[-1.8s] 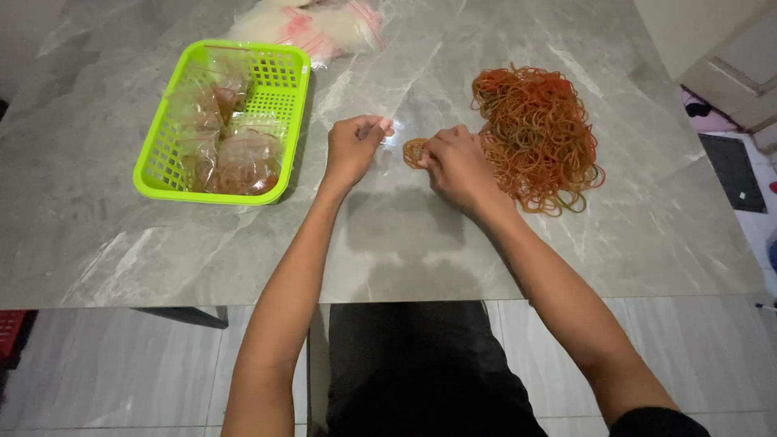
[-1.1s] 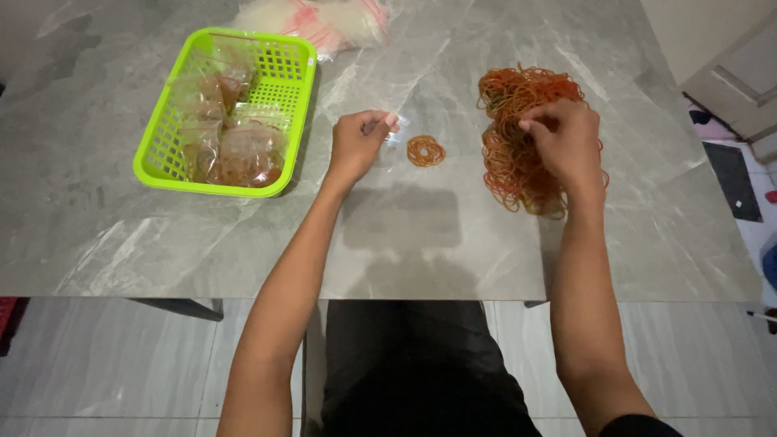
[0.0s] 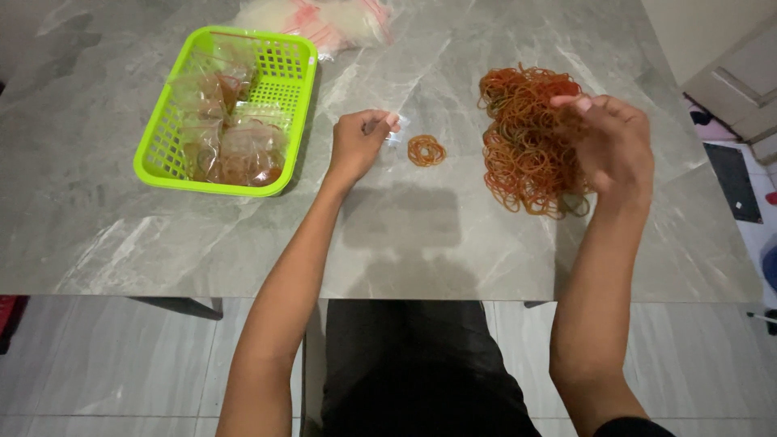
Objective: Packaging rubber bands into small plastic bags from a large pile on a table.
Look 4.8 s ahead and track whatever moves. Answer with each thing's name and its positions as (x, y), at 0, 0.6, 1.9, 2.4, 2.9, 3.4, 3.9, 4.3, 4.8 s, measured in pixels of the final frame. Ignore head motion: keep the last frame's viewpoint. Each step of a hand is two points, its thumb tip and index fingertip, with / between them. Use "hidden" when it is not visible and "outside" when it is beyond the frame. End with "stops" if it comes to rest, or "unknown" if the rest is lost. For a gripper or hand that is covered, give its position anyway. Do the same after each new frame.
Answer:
small clear plastic bag: (393, 131) (395, 129) (410, 140) (413, 138) (400, 136) (400, 138) (402, 133) (400, 134) (395, 144)
orange rubber band: (560, 112) (449, 133) hidden hidden hidden hidden hidden hidden hidden
left hand: (394, 115)/(399, 126) (394, 118)/(396, 117) (416, 120)/(420, 121) (417, 127)/(421, 125) (413, 140)/(420, 118) (420, 162)/(417, 114) (409, 150)/(415, 114) (410, 131)/(410, 110) (402, 134)/(406, 123)
right hand: (575, 104)/(577, 113) (451, 137)/(450, 138) (418, 127)/(421, 113) (424, 127)/(421, 115) (415, 143)/(418, 144) (400, 158)/(412, 156) (379, 176)/(386, 142) (376, 180)/(381, 149) (378, 181)/(387, 142)

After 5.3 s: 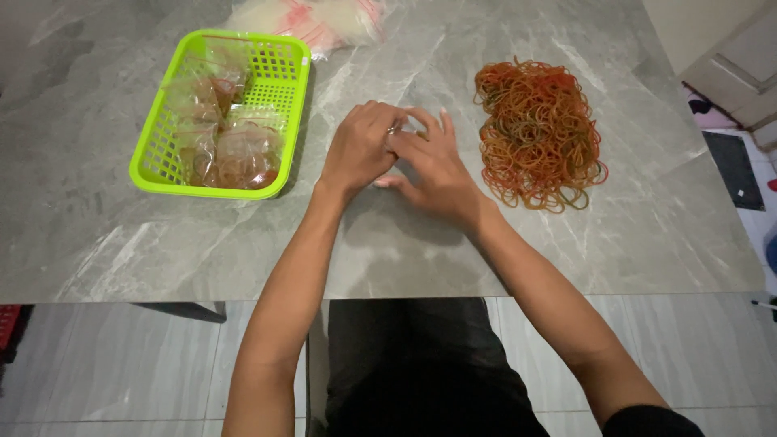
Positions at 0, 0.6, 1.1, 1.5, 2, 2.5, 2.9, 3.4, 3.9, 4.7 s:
small clear plastic bag: (393, 131) (384, 134) (382, 130) (384, 132) (393, 133) (398, 135) (402, 134) (406, 134) (410, 139) (376, 124)
orange rubber band: hidden hidden hidden (419, 147) (442, 106) hidden hidden hidden hidden hidden
left hand: (397, 138)/(402, 121) (390, 128)/(387, 124) (395, 122)/(388, 124) (397, 124)/(393, 125) (408, 131)/(400, 128) (401, 142)/(396, 140) (405, 137)/(402, 139) (406, 147)/(406, 137) (415, 147)/(417, 142) (392, 113)/(383, 119)
right hand: (373, 186)/(385, 151) (396, 158)/(396, 138) (434, 150)/(431, 148) (424, 152)/(428, 153) (446, 116)/(448, 111) (394, 142)/(389, 140) (406, 170)/(398, 170) (414, 163)/(404, 170) (415, 174)/(410, 175) (418, 164)/(419, 163)

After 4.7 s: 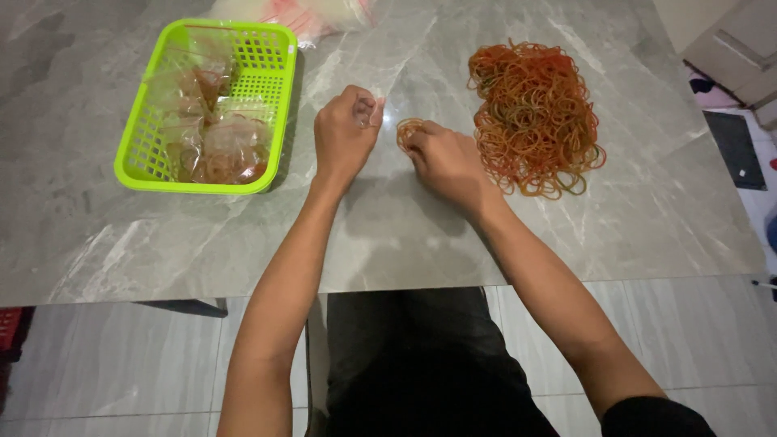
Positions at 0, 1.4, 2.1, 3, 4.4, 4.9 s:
small clear plastic bag: (365, 113) (364, 114) (367, 115) (386, 122) (404, 134) (380, 120)
orange rubber band: hidden (411, 137) (429, 118) hidden hidden hidden
left hand: (381, 101)/(372, 107) (380, 103)/(371, 109) (384, 104)/(376, 110) (395, 128)/(389, 127) (412, 140)/(413, 132) (402, 116)/(395, 113)
right hand: (411, 154)/(412, 152) (413, 146)/(416, 148) (438, 122)/(434, 125) (392, 146)/(374, 139) (410, 165)/(408, 163) (437, 118)/(415, 107)

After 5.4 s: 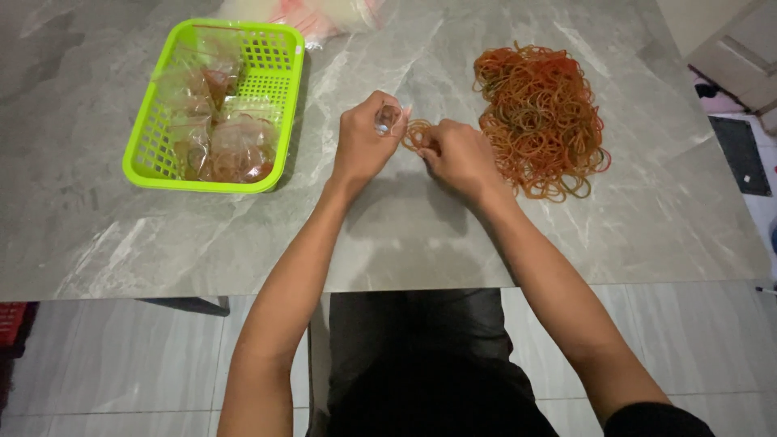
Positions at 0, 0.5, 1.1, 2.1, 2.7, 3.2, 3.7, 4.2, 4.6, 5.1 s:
small clear plastic bag: (386, 119) (388, 119) (394, 126) (419, 146) (404, 129) (400, 134) (384, 121) (383, 121) (384, 122) (389, 126)
orange rubber band: hidden (423, 132) (425, 104) hidden hidden hidden hidden hidden hidden hidden
orange rubber band: hidden hidden hidden hidden hidden hidden hidden hidden (424, 133) (430, 100)
left hand: (408, 114)/(399, 114) (411, 117)/(402, 117) (412, 122)/(405, 121) (427, 144)/(427, 143) (414, 135)/(413, 128) (415, 142)/(412, 131) (406, 116)/(398, 114) (405, 115)/(395, 116) (406, 115)/(396, 117) (408, 121)/(400, 121)
right hand: (423, 154)/(427, 151) (437, 133)/(430, 136) (440, 109)/(439, 106) (417, 179)/(423, 182) (427, 154)/(394, 140) (429, 140)/(396, 135) (430, 146)/(429, 139) (437, 135)/(434, 139) (441, 128)/(435, 130) (443, 110)/(435, 108)

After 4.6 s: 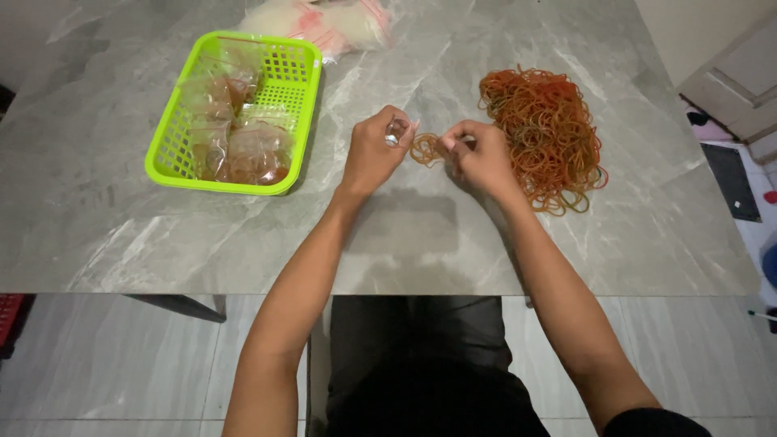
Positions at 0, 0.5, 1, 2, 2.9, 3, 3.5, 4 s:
small clear plastic bag: (396, 132) (400, 137) (405, 137) (409, 143) (401, 137) (401, 137) (406, 143) (408, 145)
orange rubber band: (432, 144) (441, 113) hidden hidden hidden hidden hidden hidden
orange rubber band: hidden hidden hidden hidden hidden (430, 149) (441, 119) hidden
left hand: (417, 126)/(407, 128) (418, 133)/(411, 132) (414, 149)/(414, 135) (420, 144)/(418, 136) (421, 133)/(411, 134) (421, 134)/(412, 134) (425, 141)/(415, 137) (419, 150)/(415, 145)
right hand: (449, 141)/(442, 142) (452, 123)/(445, 121) (410, 167)/(394, 154) (441, 163)/(412, 148) (433, 164)/(436, 166) (435, 160)/(435, 163) (445, 123)/(444, 123) (406, 153)/(403, 147)

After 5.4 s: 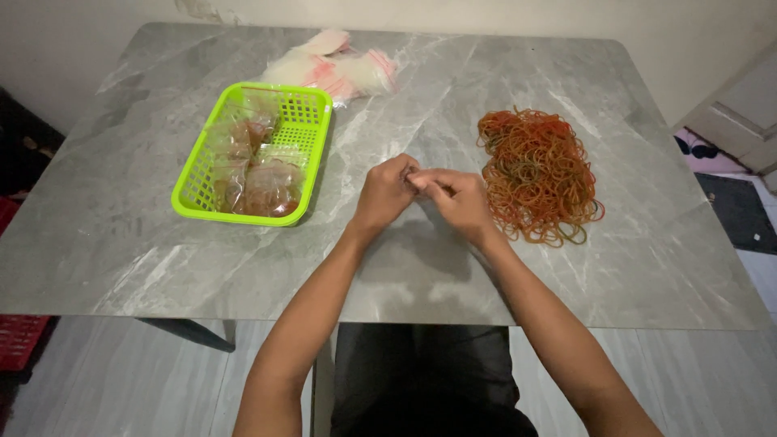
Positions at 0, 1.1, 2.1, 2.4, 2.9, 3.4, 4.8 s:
orange rubber band: hidden (428, 182) (440, 153) hidden hidden hidden hidden
right hand: (419, 177)/(415, 174) (429, 188)/(430, 186) (445, 158)/(445, 156) (409, 176)/(406, 176) (413, 211)/(414, 212) (427, 206)/(420, 209) (459, 165)/(444, 150)

